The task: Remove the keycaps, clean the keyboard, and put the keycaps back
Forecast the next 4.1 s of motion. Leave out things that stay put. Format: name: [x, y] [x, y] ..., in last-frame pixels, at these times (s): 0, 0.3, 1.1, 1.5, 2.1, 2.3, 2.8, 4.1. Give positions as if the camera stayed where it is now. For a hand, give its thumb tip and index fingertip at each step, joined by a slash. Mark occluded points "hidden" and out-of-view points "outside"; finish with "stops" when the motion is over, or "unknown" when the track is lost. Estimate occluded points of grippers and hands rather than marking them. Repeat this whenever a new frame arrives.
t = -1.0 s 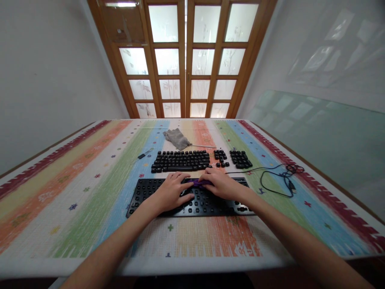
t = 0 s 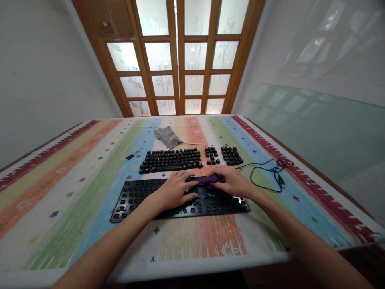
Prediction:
purple cleaning cloth: [208, 180] [213, 180] [225, 180] [229, 179] [228, 182] [220, 183] [152, 191] [133, 192]
left hand: [198, 196]/[200, 185] [202, 195]/[204, 185] [213, 193]/[214, 183] [217, 193]/[217, 183] [219, 188]/[216, 187] [206, 189]/[207, 190] [135, 193]/[140, 192] [127, 196]/[128, 200]
right hand: [214, 183]/[208, 182] [219, 183]/[213, 180] [230, 181]/[227, 180] [232, 182]/[230, 180] [226, 185]/[222, 183] [218, 185]/[215, 182] [155, 196]/[150, 190] [139, 192]/[134, 192]

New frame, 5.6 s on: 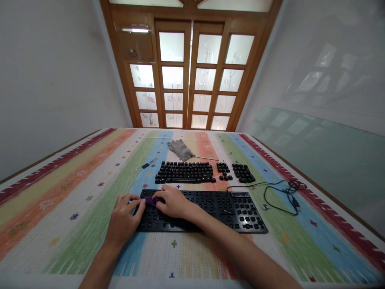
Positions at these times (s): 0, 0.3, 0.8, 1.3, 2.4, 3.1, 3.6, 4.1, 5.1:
purple cleaning cloth: [151, 201] [153, 201] [155, 201] [156, 200] [155, 200] [154, 200] [157, 201] [164, 201] [187, 206]
left hand: [145, 200]/[145, 203] [145, 201]/[145, 204] [145, 202]/[145, 204] [145, 201]/[145, 204] [145, 201]/[144, 204] [146, 203]/[145, 204] [144, 202]/[145, 203] [148, 204]/[151, 202] [175, 209]/[176, 204]
right hand: [156, 202]/[151, 199] [157, 202]/[152, 199] [160, 203]/[155, 198] [159, 203]/[154, 198] [159, 203]/[155, 198] [159, 204]/[155, 198] [161, 202]/[155, 198] [168, 200]/[162, 197] [194, 202]/[187, 200]

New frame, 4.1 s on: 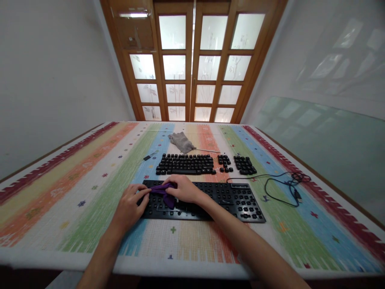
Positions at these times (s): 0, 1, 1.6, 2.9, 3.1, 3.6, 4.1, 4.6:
purple cleaning cloth: [164, 192] [186, 196] [195, 198] [225, 200] [227, 200] [235, 201] [241, 201] [243, 200]
left hand: [148, 194]/[151, 192] [174, 199]/[176, 194] [184, 200]/[184, 195] [206, 203]/[209, 196] [209, 204]/[211, 196] [218, 207]/[218, 197] [224, 206]/[222, 196] [226, 204]/[225, 195]
right hand: [168, 190]/[161, 188] [193, 193]/[185, 191] [201, 193]/[194, 193] [226, 192]/[221, 194] [230, 193]/[224, 195] [238, 193]/[232, 196] [243, 193]/[237, 196] [247, 193]/[241, 195]

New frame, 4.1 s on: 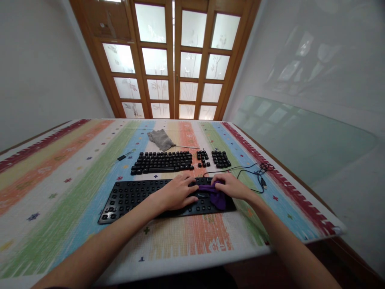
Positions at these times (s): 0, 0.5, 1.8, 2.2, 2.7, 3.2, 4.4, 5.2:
purple cleaning cloth: [215, 194] [216, 193] [224, 193] [228, 192] [233, 191] [236, 191] [227, 180] [149, 209]
left hand: [198, 200]/[198, 190] [201, 198]/[201, 190] [209, 197]/[210, 190] [212, 197]/[213, 189] [219, 197]/[219, 189] [223, 197]/[222, 188] [210, 176]/[210, 177] [147, 206]/[147, 205]
right hand: [217, 186]/[212, 189] [220, 186]/[216, 188] [220, 187]/[226, 189] [223, 186]/[228, 187] [230, 184]/[229, 185] [234, 184]/[232, 183] [225, 173]/[226, 171] [153, 203]/[148, 203]

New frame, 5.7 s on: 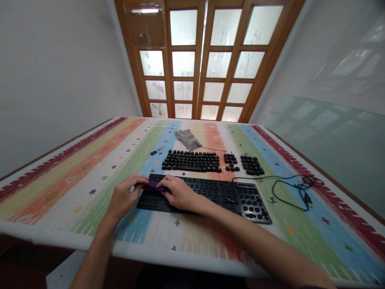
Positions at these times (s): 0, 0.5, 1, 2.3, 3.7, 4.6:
left hand: [144, 183]/[148, 185] [141, 190]/[145, 193] [143, 191]/[146, 193] [144, 188]/[146, 189] [144, 189]/[146, 190] [146, 193]/[149, 189]

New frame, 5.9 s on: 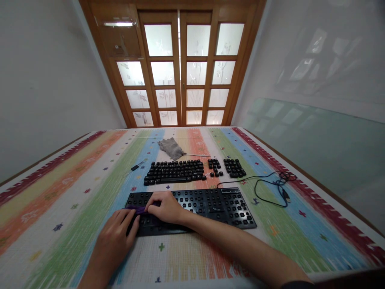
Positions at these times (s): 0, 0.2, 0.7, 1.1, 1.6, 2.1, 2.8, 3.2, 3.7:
purple cleaning cloth: [138, 210] [142, 211] [153, 208] [159, 208] [169, 208] [179, 207] [191, 206] [196, 206] [201, 206]
left hand: [138, 220]/[137, 214] [139, 219]/[140, 213] [138, 220]/[151, 212] [150, 218]/[156, 211] [150, 221]/[167, 211] [172, 214]/[174, 212] [172, 216]/[187, 210] [186, 213]/[190, 212] [188, 214]/[195, 213]
right hand: [148, 208]/[145, 213] [149, 209]/[147, 213] [163, 204]/[160, 209] [172, 206]/[167, 210] [182, 202]/[177, 207] [191, 204]/[185, 209] [202, 203]/[197, 207] [205, 202]/[200, 207] [210, 200]/[205, 206]

